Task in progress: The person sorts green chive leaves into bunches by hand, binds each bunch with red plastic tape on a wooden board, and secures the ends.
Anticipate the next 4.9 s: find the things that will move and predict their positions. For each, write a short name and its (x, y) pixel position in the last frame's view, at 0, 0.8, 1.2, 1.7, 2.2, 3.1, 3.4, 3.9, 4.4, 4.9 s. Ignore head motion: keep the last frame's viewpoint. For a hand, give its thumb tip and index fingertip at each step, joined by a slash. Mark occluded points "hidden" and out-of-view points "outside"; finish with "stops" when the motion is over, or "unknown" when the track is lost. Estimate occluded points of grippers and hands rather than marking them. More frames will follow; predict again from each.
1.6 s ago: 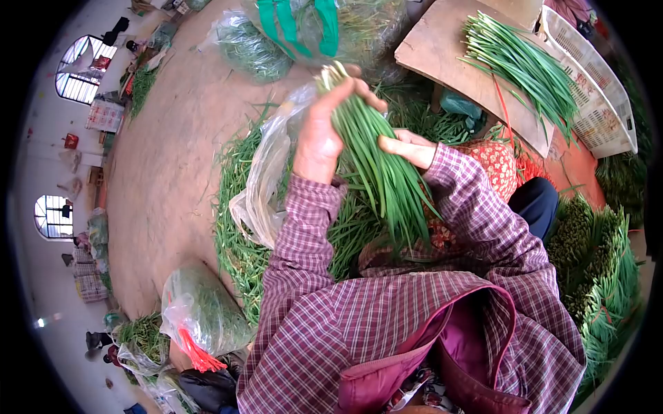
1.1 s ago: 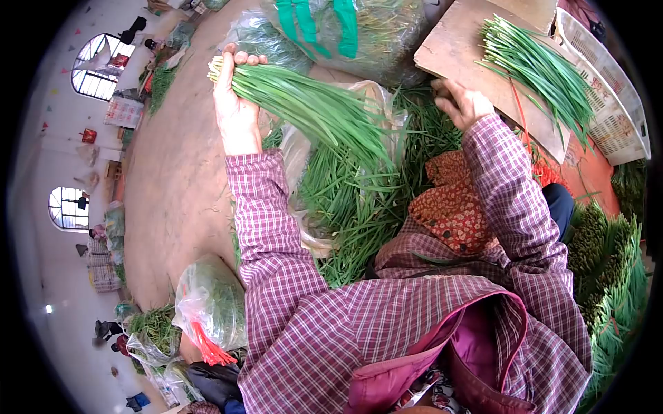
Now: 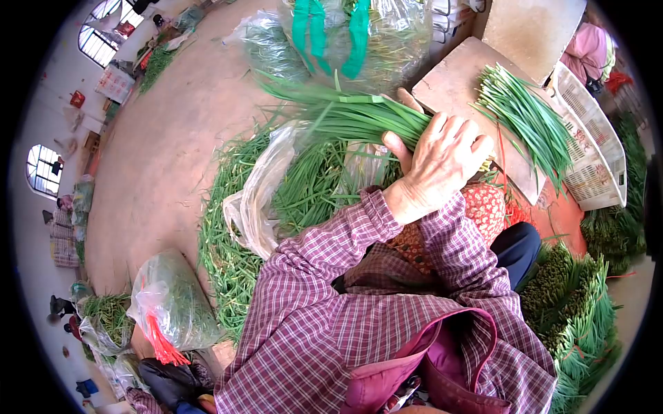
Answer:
small handful of green chives: (373, 118) (400, 158) (375, 135) (387, 156) (374, 136) (494, 105) (553, 124) hidden hidden hidden
red plastic tape strip: (501, 150) (501, 150) (501, 150) (501, 150) (501, 150) (501, 150) (501, 150) (501, 150) (501, 150) (531, 140)
left hand: (479, 157)/(480, 144) (401, 76)/(422, 66) (380, 63)/(387, 62) (385, 73)/(380, 68) (357, 61)/(356, 61) (494, 44)/(492, 45) (523, 55)/(525, 56) (531, 96)/(531, 86) (518, 125)/(529, 92) (501, 121)/(527, 94)
right hand: (420, 137)/(402, 92) (390, 147)/(369, 138) (379, 163)/(375, 141) (374, 121)/(386, 107) (436, 106)/(433, 116) (460, 123)/(495, 71) (552, 137)/(558, 107) (527, 122)/(532, 98) (518, 119)/(528, 95) (518, 158)/(510, 146)

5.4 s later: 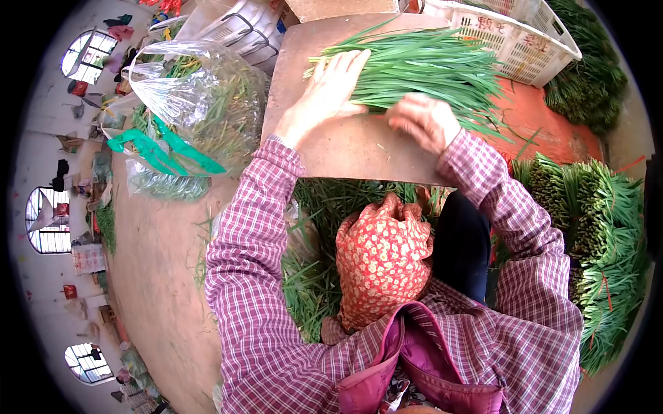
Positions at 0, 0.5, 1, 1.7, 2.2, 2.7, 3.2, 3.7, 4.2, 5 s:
red plastic tape strip: (377, 114) (367, 65) (369, 69) (378, 68) (377, 67) (377, 69) (377, 69) (376, 68) (377, 71) (370, 80)
left hand: (364, 108)/(367, 51) (364, 112)/(362, 59) (284, 74)/(295, 69) (290, 50)/(294, 47) (340, 93)/(339, 89) (342, 113)/(339, 108) (352, 103)/(350, 108) (327, 104)/(315, 102) (353, 33)/(339, 36) (369, 42)/(369, 51)
right hand: (393, 123)/(390, 114) (366, 52)/(372, 45) (368, 52)/(370, 48) (371, 54)/(373, 50) (369, 51)/(373, 47) (371, 52)/(374, 48) (370, 52)/(374, 49) (372, 56)/(373, 51) (374, 64)/(376, 59) (373, 69)/(376, 63)

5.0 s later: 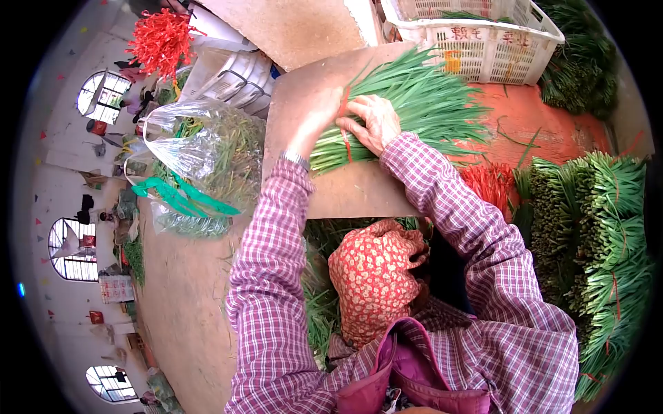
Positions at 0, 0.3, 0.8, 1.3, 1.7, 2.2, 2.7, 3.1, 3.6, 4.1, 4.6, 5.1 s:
large bunch of green chives: (392, 114) (388, 121) (384, 138) (376, 141) (379, 141) (383, 147) (383, 184) (372, 191) (372, 196) (372, 197) (368, 202) (362, 203)
red plastic tape strip: (344, 129) (353, 138) (351, 147) (350, 159) (350, 157) (350, 164) (352, 204) (345, 200) (351, 200) (351, 201) (349, 213) (348, 219)
left hand: (337, 95)/(341, 100) (343, 115)/(340, 122) (327, 125)/(329, 121) (306, 128)/(295, 134) (310, 138)/(297, 135) (343, 112)/(338, 112) (341, 158)/(334, 155) (330, 170)/(324, 161) (325, 172)/(317, 160) (327, 175)/(318, 162) (349, 208)/(322, 169) (352, 210)/(320, 166)
right hand: (341, 124)/(344, 116) (351, 139)/(356, 131) (350, 144)/(349, 135) (349, 150)/(348, 143) (349, 151)/(349, 143) (348, 159)/(348, 148) (351, 200)/(354, 189) (331, 182)/(341, 172) (342, 182)/(347, 173) (341, 184)/(344, 175) (337, 192)/(349, 176) (336, 187)/(340, 180)

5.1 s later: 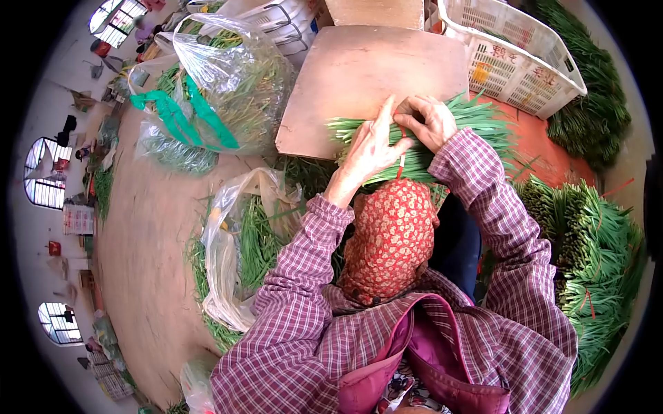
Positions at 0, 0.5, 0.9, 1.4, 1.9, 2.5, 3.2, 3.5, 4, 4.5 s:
large bunch of green chives: (421, 141) (420, 141) (419, 141) (422, 140) (433, 133) (424, 126) (424, 125) (419, 128) (396, 99) (328, 60)
red plastic tape strip: (402, 153) (407, 147) (408, 145) (410, 145) (416, 123) (394, 126) (410, 82) (401, 84) (400, 96) (364, 98)
left hand: (411, 143)/(393, 95) (339, 114)/(337, 111) (261, 111)/(260, 110) (339, 102)/(340, 103) (423, 160)/(406, 80) (410, 95)/(403, 99) (398, 102)/(394, 101) (397, 105)/(393, 103) (322, 151)/(362, 161) (302, 50)/(309, 23)
right hand: (400, 119)/(403, 116) (404, 122)/(405, 118) (406, 119)/(408, 116) (408, 114)/(411, 112) (421, 94)/(420, 95) (400, 82)/(399, 81) (406, 82)/(413, 77) (395, 93)/(402, 91) (411, 63)/(403, 64) (384, 49)/(373, 54)

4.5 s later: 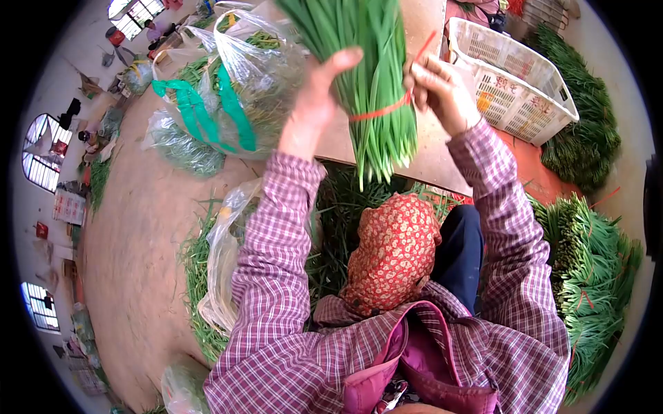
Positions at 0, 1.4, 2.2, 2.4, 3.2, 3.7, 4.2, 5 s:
large bunch of green chives: (368, 68) (440, 70) (462, 121) (456, 137) (460, 139) (467, 141) (469, 143) (365, 75)
red plastic tape strip: (394, 106) (438, 105) (435, 114) (428, 122) (427, 122) (431, 123) (446, 156) (373, 118)
left hand: (354, 54)/(352, 36) (448, 84)/(437, 66) (414, 143)/(420, 100) (416, 154)/(426, 118) (426, 158)/(420, 122) (426, 155)/(418, 130) (442, 161)/(436, 130) (382, 95)/(361, 80)
right hand: (415, 66)/(404, 70) (455, 103)/(447, 100) (437, 79)/(432, 82) (426, 89)/(423, 90) (428, 81)/(421, 81) (432, 125)/(430, 126) (471, 167)/(461, 164) (402, 161)/(413, 156)

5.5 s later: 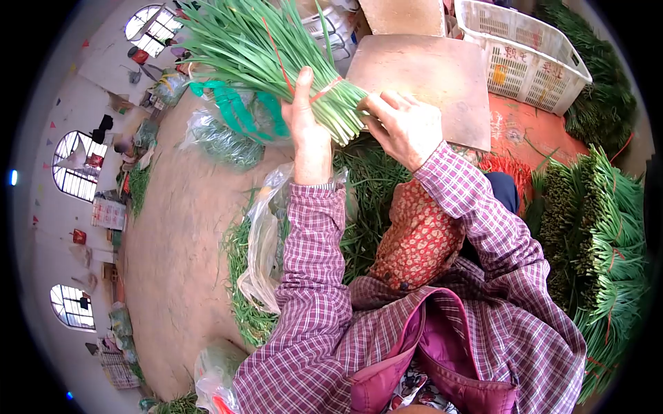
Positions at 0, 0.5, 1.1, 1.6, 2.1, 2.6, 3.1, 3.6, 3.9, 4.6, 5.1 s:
large bunch of green chives: (280, 60) (249, 92) (216, 127) (232, 123) (240, 118) (245, 106) (248, 105) (251, 104) (205, 141) (255, 103) (280, 100)
red plastic tape strip: (321, 91) (296, 118) (256, 134) (271, 138) (293, 143) (308, 155) (309, 153) (309, 152) (226, 146) (305, 145) (308, 138)
left hand: (308, 73)/(297, 67) (275, 102)/(269, 99) (220, 134)/(252, 111) (227, 148)/(273, 111) (251, 147)/(267, 108) (271, 145)/(280, 113) unknown
right hand: (369, 120)/(371, 106) (339, 132)/(342, 122) (349, 164)/(362, 149) (335, 182)/(344, 174) (339, 153)/(346, 146) (338, 149)/(350, 147) (347, 146)/(357, 141) (367, 152)/(374, 142) (434, 136)/(443, 132) (320, 184)/(332, 108) (343, 162)/(335, 122)

